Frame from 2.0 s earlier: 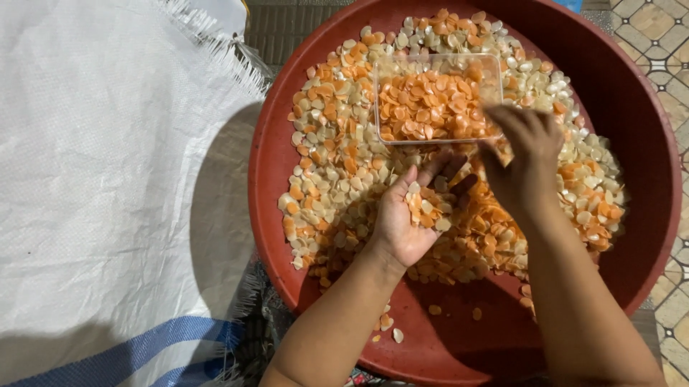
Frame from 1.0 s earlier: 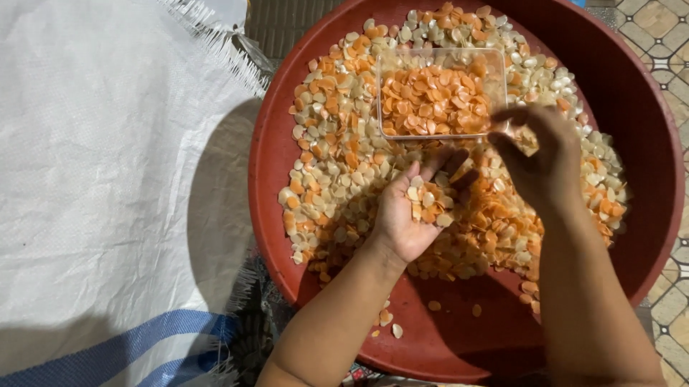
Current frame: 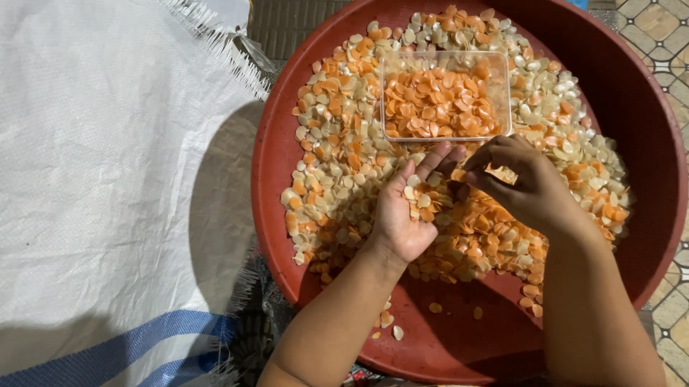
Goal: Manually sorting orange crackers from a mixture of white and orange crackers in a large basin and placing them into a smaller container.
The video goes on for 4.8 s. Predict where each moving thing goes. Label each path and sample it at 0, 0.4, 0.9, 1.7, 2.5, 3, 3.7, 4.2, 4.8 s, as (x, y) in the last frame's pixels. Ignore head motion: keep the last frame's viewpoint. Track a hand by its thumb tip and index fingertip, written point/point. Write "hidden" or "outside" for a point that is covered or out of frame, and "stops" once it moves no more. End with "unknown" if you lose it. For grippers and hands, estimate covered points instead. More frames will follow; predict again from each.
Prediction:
left hand: (413, 159)/(447, 145) (413, 160)/(447, 148) (414, 161)/(450, 153) (408, 159)/(445, 145) (403, 161)/(449, 171) (413, 142)/(447, 155) (414, 157)/(452, 167) (397, 159)/(447, 147) (400, 160)/(445, 149)
right hand: (472, 179)/(465, 173) (453, 175)/(448, 161) (425, 206)/(427, 184) (444, 209)/(438, 192) (427, 202)/(418, 176) (433, 190)/(435, 186) (440, 195)/(442, 187) (459, 188)/(461, 182) (462, 172)/(467, 149)

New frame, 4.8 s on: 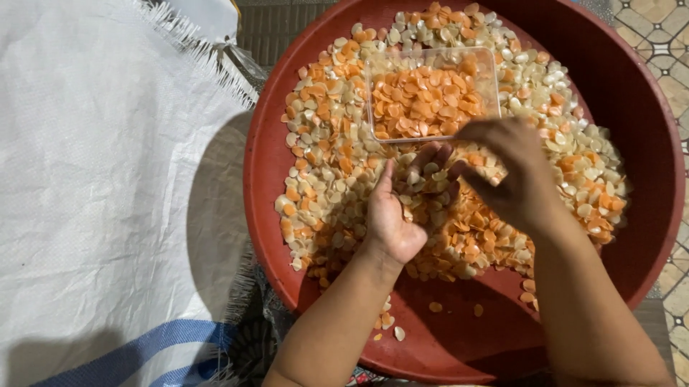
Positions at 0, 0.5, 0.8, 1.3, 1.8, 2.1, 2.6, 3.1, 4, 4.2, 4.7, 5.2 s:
handful of white and orange crackers: (423, 191) (407, 193) (409, 192) (407, 192) (423, 190) (411, 196) (422, 190) (412, 192) (425, 196) (424, 192) (409, 193) (429, 192)
right hand: (450, 167)/(454, 144) (414, 214)/(412, 200) (425, 192)/(419, 186) (419, 200)/(423, 199) (449, 179)/(448, 164) (419, 223)/(428, 207) (451, 161)/(448, 147) (427, 194)/(425, 187) (442, 178)/(445, 175) (452, 171)/(448, 153) (426, 228)/(415, 214) (476, 165)/(476, 147)

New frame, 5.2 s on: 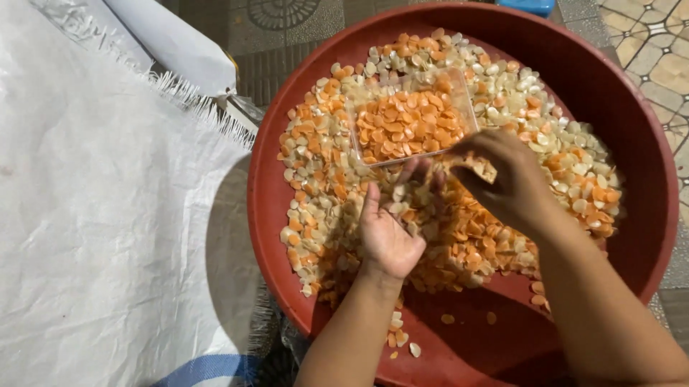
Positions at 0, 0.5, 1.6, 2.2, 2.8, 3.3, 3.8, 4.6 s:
handful of white and orange crackers: (416, 204) (397, 210) (405, 207) (403, 203) (407, 207) (402, 203) stops
left hand: (372, 180)/(415, 166) (375, 187)/(378, 163) (380, 179)/(407, 153) stops
right hand: (454, 174)/(451, 158) (433, 229)/(424, 220) (444, 160)/(446, 135) (419, 202)/(420, 194) (449, 147)/(452, 133) (424, 212)/(423, 212) (426, 212)/(432, 207) (413, 217)/(411, 210)

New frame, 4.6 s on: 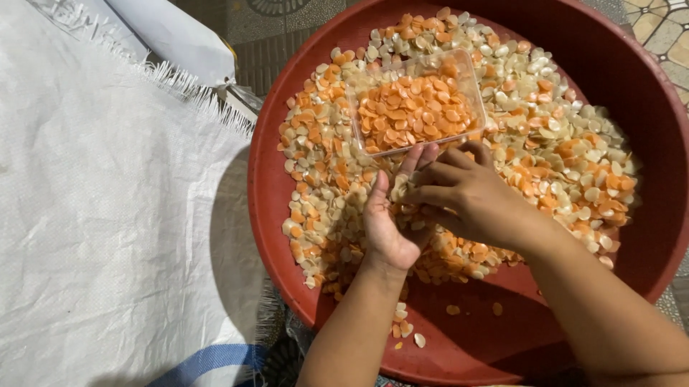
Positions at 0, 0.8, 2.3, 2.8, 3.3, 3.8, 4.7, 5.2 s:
right hand: (418, 214)/(416, 206) (445, 156)/(447, 134) (423, 212)/(421, 209) (451, 162)/(445, 148) (436, 218)/(420, 221) (428, 215)/(430, 213) (424, 217)/(423, 217) (420, 210)/(417, 208)

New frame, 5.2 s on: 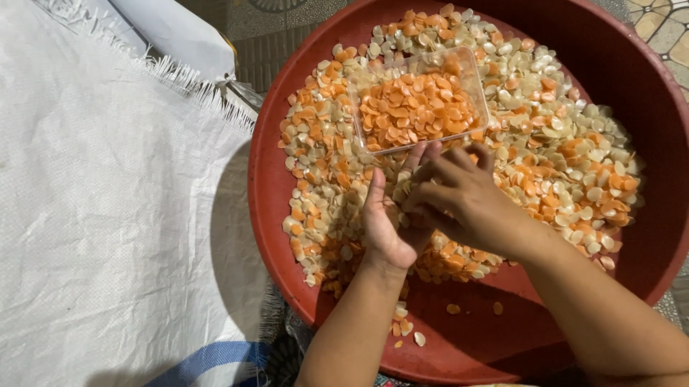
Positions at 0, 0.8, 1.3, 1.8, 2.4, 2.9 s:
handful of white and orange crackers: (402, 192) (403, 192) (405, 194) (402, 199) (424, 203) hidden
left hand: (374, 172)/(420, 144) (372, 171)/(420, 143) (379, 170)/(423, 147) (382, 169)/(425, 146) (412, 176)/(441, 165) (473, 219)/(491, 192)
right hand: (421, 210)/(419, 207) (433, 202)/(418, 201) (433, 237)/(416, 210) (420, 224)/(410, 213) (468, 111)/(468, 109) (620, 146)/(617, 119)

